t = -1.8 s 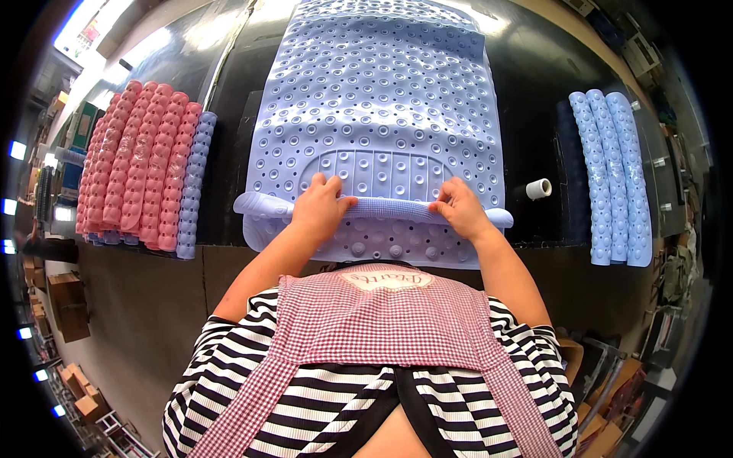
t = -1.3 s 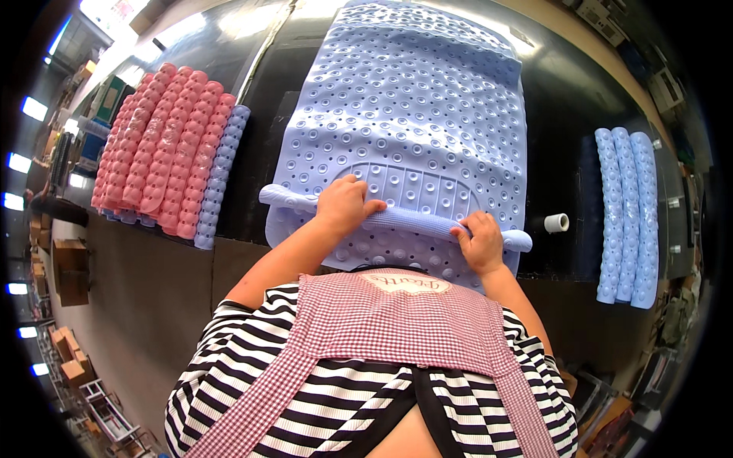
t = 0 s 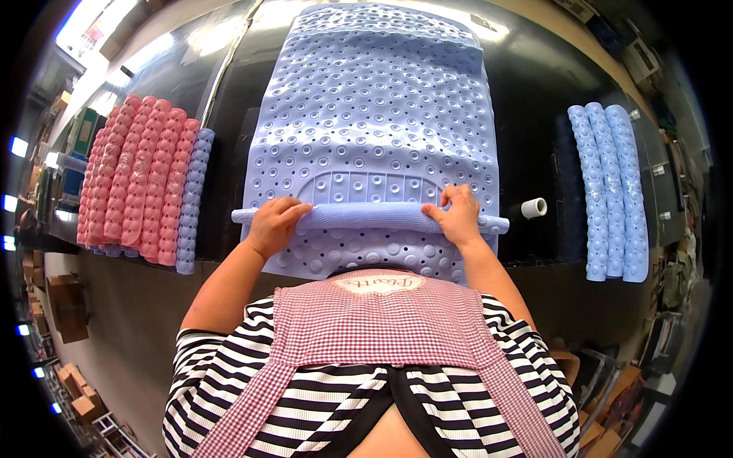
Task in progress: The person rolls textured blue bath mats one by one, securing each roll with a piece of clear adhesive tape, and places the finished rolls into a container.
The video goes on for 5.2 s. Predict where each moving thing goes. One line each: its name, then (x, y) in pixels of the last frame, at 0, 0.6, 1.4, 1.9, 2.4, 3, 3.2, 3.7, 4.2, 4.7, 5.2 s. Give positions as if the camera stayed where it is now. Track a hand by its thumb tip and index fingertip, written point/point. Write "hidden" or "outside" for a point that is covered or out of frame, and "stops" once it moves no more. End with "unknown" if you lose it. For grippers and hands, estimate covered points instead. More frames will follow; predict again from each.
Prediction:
blue textured bath mat: (373, 135) (386, 127) (369, 106) (371, 78) (373, 66) (370, 150) (369, 143) (378, 107) (391, 107) (376, 137) (368, 140)
left hand: (301, 219)/(311, 209) (328, 193)/(320, 182) (381, 154)/(362, 122) (383, 95)/(368, 72) (359, 107)/(364, 83) (368, 234)/(373, 189) (373, 203)/(384, 165) (391, 158)/(370, 123) (377, 131)/(361, 117) (359, 190)/(361, 154) (373, 185)/(352, 153)
right hand: (424, 209)/(446, 206) (422, 213)/(437, 192) (414, 175)/(431, 144) (401, 139)/(419, 115) (417, 116)/(422, 90) (424, 227)/(426, 190) (413, 218)/(421, 182) (406, 150)/(421, 131) (405, 147)/(406, 112) (415, 194)/(405, 160) (396, 192)/(401, 159)

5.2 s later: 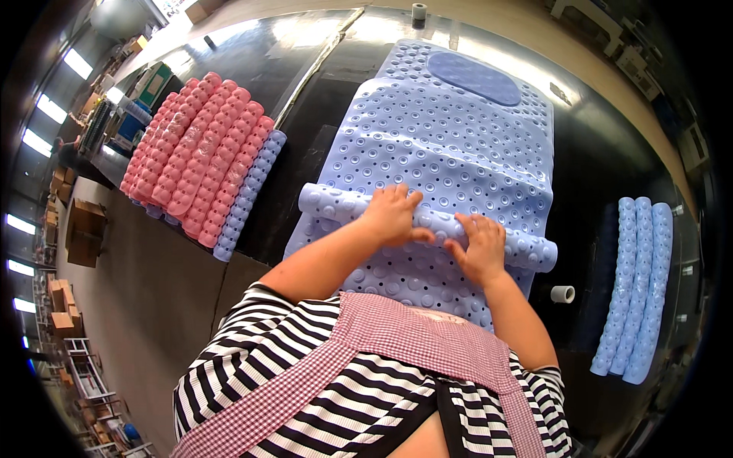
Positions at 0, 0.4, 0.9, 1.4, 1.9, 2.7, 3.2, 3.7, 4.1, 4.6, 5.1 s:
blue textured bath mat: (435, 192) (453, 173) (455, 155) (435, 217) (444, 214) (437, 217) stops
left hand: (428, 236)/(417, 200) (441, 197)/(435, 176) (433, 175)/(443, 151) (407, 254)/(433, 230) (424, 250)/(441, 217) (359, 135)/(345, 132) (357, 136)/(351, 135) (356, 139)/(355, 136) (355, 133)/(354, 129) (362, 132)/(359, 134) (349, 135)/(356, 135)
right hand: (446, 249)/(460, 219) (461, 184)/(470, 175) (457, 199)/(473, 163) (451, 279)/(468, 241) (450, 253)/(470, 232) (444, 252)/(469, 229) stops

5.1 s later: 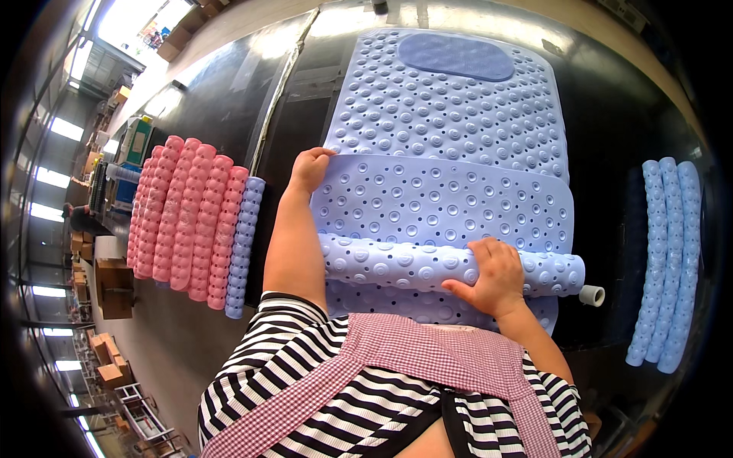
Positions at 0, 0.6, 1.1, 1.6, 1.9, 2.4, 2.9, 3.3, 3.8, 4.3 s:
blue textured bath mat: (441, 240) (442, 241) (445, 241) (444, 240) (443, 240) (437, 229) (449, 215) (447, 257) (438, 233) (447, 230)
left hand: (325, 160)/(334, 157) (328, 160)/(334, 158) (335, 158)/(336, 157) (335, 159)/(335, 157) (326, 159)/(331, 152) (428, 287)/(437, 243) (415, 245)/(441, 199) (409, 289)/(434, 252) (443, 270)/(452, 223) (443, 261)/(453, 212)

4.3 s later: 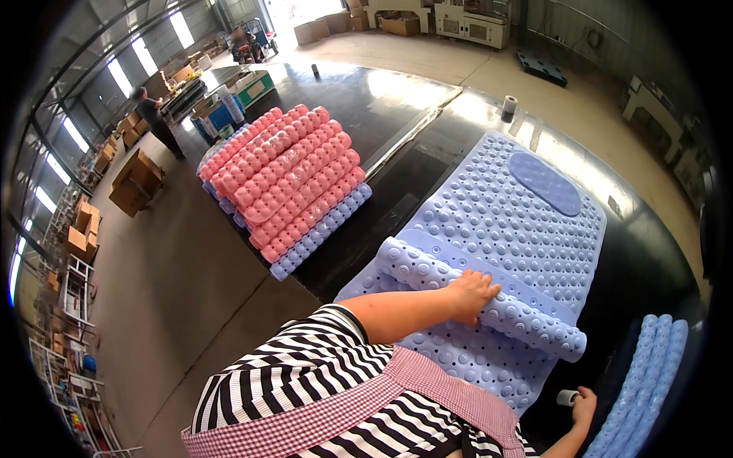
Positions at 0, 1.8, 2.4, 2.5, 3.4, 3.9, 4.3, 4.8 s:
blue textured bath mat: (487, 300) (489, 310) (481, 318) (481, 318) (494, 262) (500, 231) (509, 218) (485, 301)
roll of clear tape: (568, 398) (507, 306) (470, 368) (468, 367) (513, 260) (516, 220) (526, 196) (502, 313)
left hand: (472, 322)/(498, 289) (505, 297)/(504, 292) (485, 299)/(490, 286) (477, 305)/(484, 292) (478, 282)/(495, 242) (498, 225)/(506, 214) (494, 233)/(510, 203) (473, 314)/(484, 287)
right hand: (579, 397)/(584, 386) (495, 301)/(495, 298) (460, 356)/(520, 315) (460, 355)/(517, 316) (508, 261)/(506, 253) (515, 223)/(511, 217) (523, 201)/(518, 204) (494, 315)/(496, 301)

